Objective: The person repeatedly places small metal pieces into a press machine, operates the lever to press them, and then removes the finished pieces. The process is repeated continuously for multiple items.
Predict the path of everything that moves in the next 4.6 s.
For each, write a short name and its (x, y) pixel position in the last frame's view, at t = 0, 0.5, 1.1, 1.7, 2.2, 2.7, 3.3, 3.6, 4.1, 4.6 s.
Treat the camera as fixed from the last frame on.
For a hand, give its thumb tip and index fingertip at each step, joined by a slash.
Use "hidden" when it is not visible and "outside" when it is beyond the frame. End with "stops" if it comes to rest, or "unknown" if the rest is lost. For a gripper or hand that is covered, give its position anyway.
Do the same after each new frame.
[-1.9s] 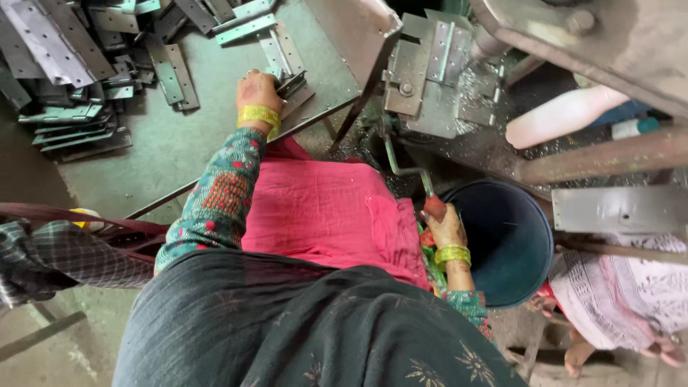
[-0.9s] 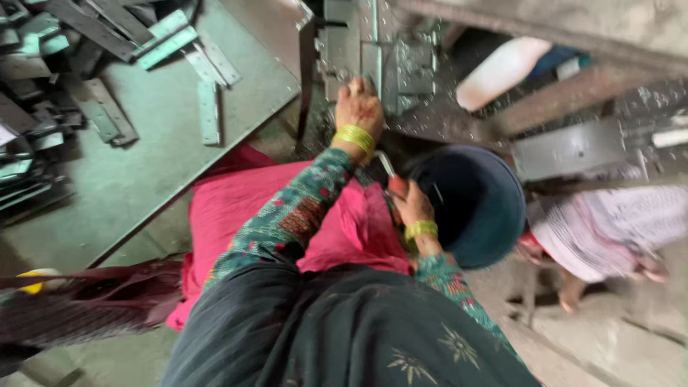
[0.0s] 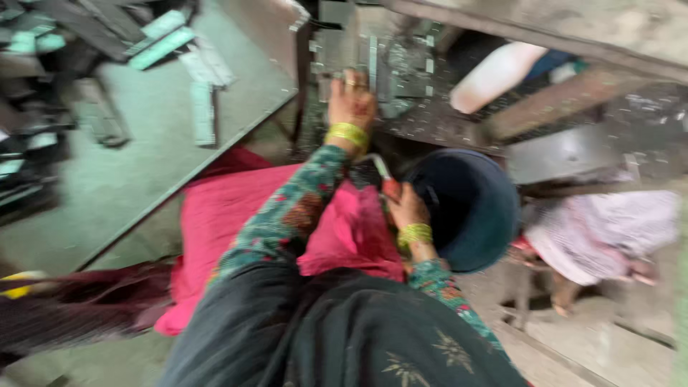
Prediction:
steel hinge: (372, 65) (372, 62) (373, 50) (372, 43) (370, 24) hidden hidden hidden hidden hidden
steel hinge: hidden hidden hidden hidden hidden (380, 109) (373, 101) (374, 78) (371, 58) (372, 44)
left hand: (367, 95)/(361, 98) (373, 100)/(365, 88) (370, 89)/(360, 88) (368, 89)/(370, 72) (367, 52)/(361, 59) (367, 130)/(373, 114) (369, 132)/(362, 104) (372, 101)/(368, 95) (373, 93)/(366, 98) (368, 72)/(367, 54)

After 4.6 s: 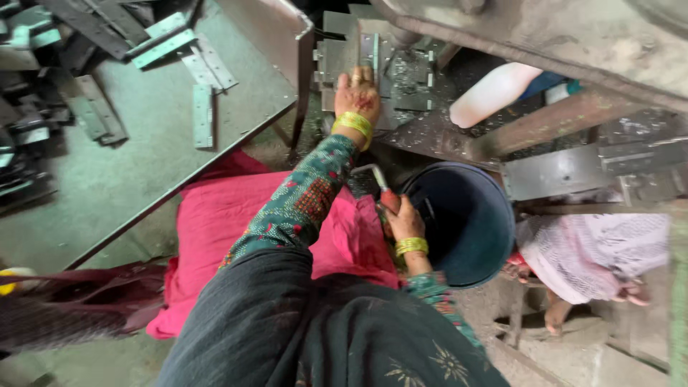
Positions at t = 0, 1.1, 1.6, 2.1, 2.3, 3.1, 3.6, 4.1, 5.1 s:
press lever with red grip: (389, 201) (395, 196) (393, 198) (388, 195) (393, 192) (390, 196) (396, 185) stops
steel hinge: (375, 60) (375, 44) (375, 42) (373, 35) (373, 35) (373, 35) (373, 35) (373, 35) hidden
steel hinge: (203, 116) (203, 116) (203, 116) (203, 90) (209, 96) (367, 134) (376, 99) (375, 83) (374, 39)
left hand: (370, 87)/(370, 70) (367, 90)/(364, 81) (360, 95)/(363, 71) (206, 106)/(194, 89) (207, 115)/(198, 99) (350, 121)/(349, 108) (369, 127)/(368, 116) (368, 106)/(363, 108) (369, 71)/(367, 51)
right hand: (378, 206)/(400, 195) (384, 206)/(404, 200) (381, 207)/(401, 198) (379, 201)/(401, 190) (381, 199)/(404, 188) (385, 152)/(386, 135) (392, 200)/(404, 178) (383, 201)/(404, 191) (385, 203)/(404, 193)

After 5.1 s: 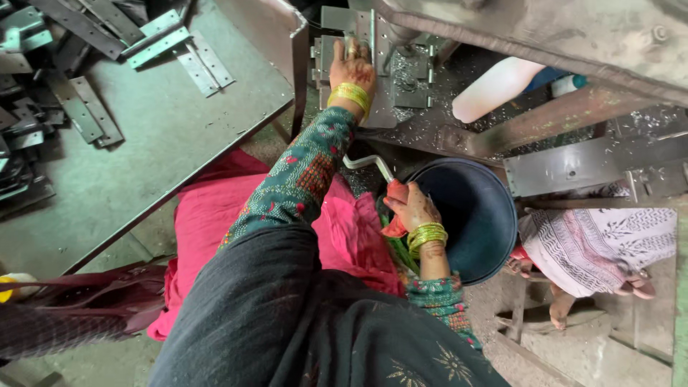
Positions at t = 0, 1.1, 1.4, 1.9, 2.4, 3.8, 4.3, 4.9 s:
steel hinge: hidden (377, 96) (373, 93) (373, 90) (372, 69) (372, 34) stops
steel hinge: (159, 47) (159, 47) (159, 47) (159, 47) (159, 47) (159, 47) (197, 76) (339, 157)
steel hinge: (153, 31) (153, 31) (153, 31) (153, 31) (153, 31) (153, 31) (189, 68) (329, 179)
left hand: (368, 71)/(366, 50) (373, 113)/(369, 106) (369, 121)/(366, 120) (365, 121)/(364, 118) (373, 98)/(367, 106) (223, 108)/(214, 99) (190, 81)/(186, 79) (315, 172)/(326, 134)
right hand: (386, 204)/(405, 194) (379, 202)/(399, 191) (389, 199)/(404, 190) (385, 205)/(399, 194) (384, 204)/(401, 194) (380, 206)/(399, 191) (378, 206)/(398, 195) (339, 182)/(340, 163)

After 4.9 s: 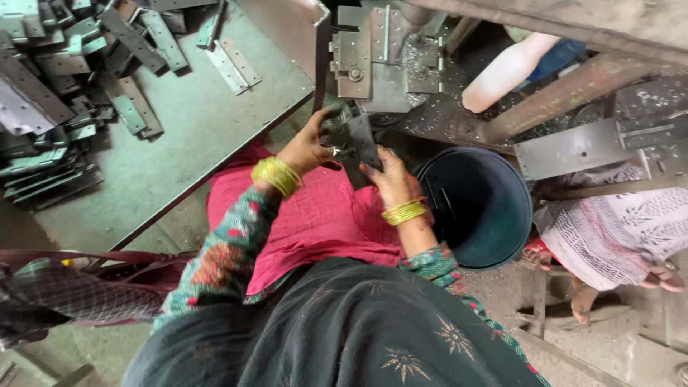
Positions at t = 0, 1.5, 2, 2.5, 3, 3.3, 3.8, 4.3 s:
steel hinge: (360, 140) (388, 79) (386, 61) (388, 48) (386, 38) hidden hidden hidden
steel hinge: (350, 161) hidden hidden hidden hidden (390, 118) (377, 104) (385, 88)
left hand: (337, 154)/(347, 119) (386, 102)/(383, 97) (380, 90)/(375, 97) (383, 77)/(381, 75) (379, 72)/(377, 65) (372, 132)/(380, 118) (366, 117)/(363, 109) (377, 110)/(376, 94)
right hand: (359, 168)/(359, 149) (395, 192)/(409, 180) (397, 194)/(412, 184) (401, 191)/(419, 180) (398, 191)/(416, 182) (398, 186)/(416, 174) (399, 192)/(408, 184) (388, 197)/(409, 186)

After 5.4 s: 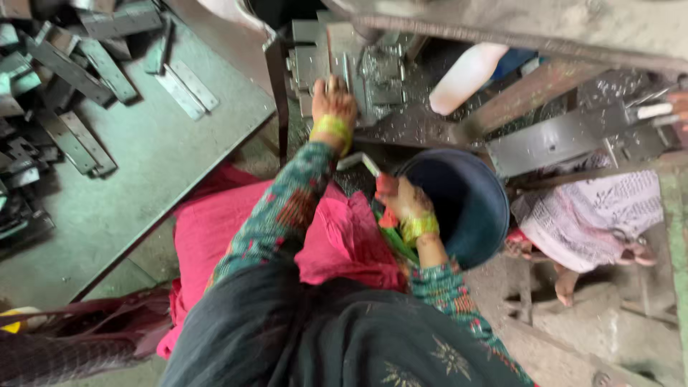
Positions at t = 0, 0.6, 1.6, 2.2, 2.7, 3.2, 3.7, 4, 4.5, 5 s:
press lever with red grip: (385, 186) (379, 196) (379, 196) (385, 179) (390, 181) (378, 175) (367, 195) (367, 195) (383, 189) (378, 193)
steel hinge: (347, 77) (348, 59) (345, 50) (344, 43) stops
steel hinge: (187, 88) (187, 88) (187, 88) (187, 85) (211, 126) stops
steel hinge: (158, 48) (158, 48) (158, 48) (158, 48) (160, 38) (167, 114) (270, 154) (340, 153) (351, 106) (346, 93)
left hand: (348, 109)/(343, 105) (347, 92)/(345, 91) (343, 96)/(342, 76) (213, 106)/(178, 91) (177, 62)/(174, 61) (172, 134)/(163, 122) (291, 167)/(281, 148) (332, 148)/(335, 142) (346, 128)/(344, 109) (347, 118)/(347, 110)
right hand: (377, 198)/(382, 187) (372, 200)/(391, 185) (373, 205)/(389, 192) (386, 188)/(401, 174) (392, 196)/(399, 178) (378, 185)/(387, 160) (298, 188)/(292, 147) (360, 164)/(352, 150) (377, 204)/(392, 179) (375, 200)/(390, 183)

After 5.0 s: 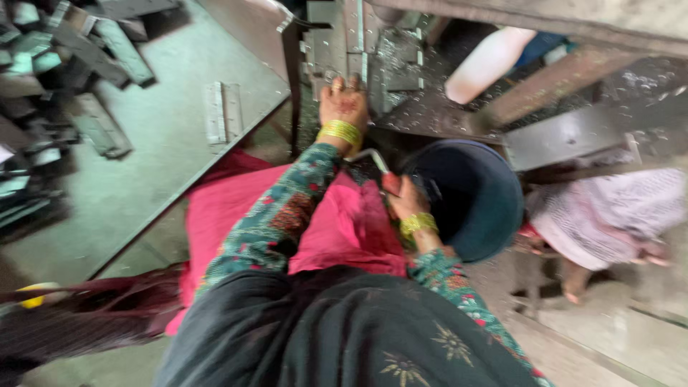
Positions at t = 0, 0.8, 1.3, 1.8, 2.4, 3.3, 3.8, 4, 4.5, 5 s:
press lever with red grip: (390, 184) (390, 185) (394, 183) (391, 183) (395, 180) (398, 172) (401, 177) (399, 177) (392, 183) (389, 184)
steel hinge: (361, 80) (366, 77) (362, 59) (361, 57) (365, 45) (360, 29) hidden hidden hidden hidden
steel hinge: hidden hidden hidden hidden hidden hidden (405, 61) (371, 87) (369, 78) (366, 75)
left hand: (360, 106)/(361, 97) (359, 100)/(360, 84) (362, 84)/(356, 71) (363, 93)/(358, 94) (359, 91)/(355, 86) (358, 68)/(355, 61) (400, 75)/(391, 72) (367, 112)/(361, 116) (364, 98)/(360, 83) (365, 102)/(361, 96)

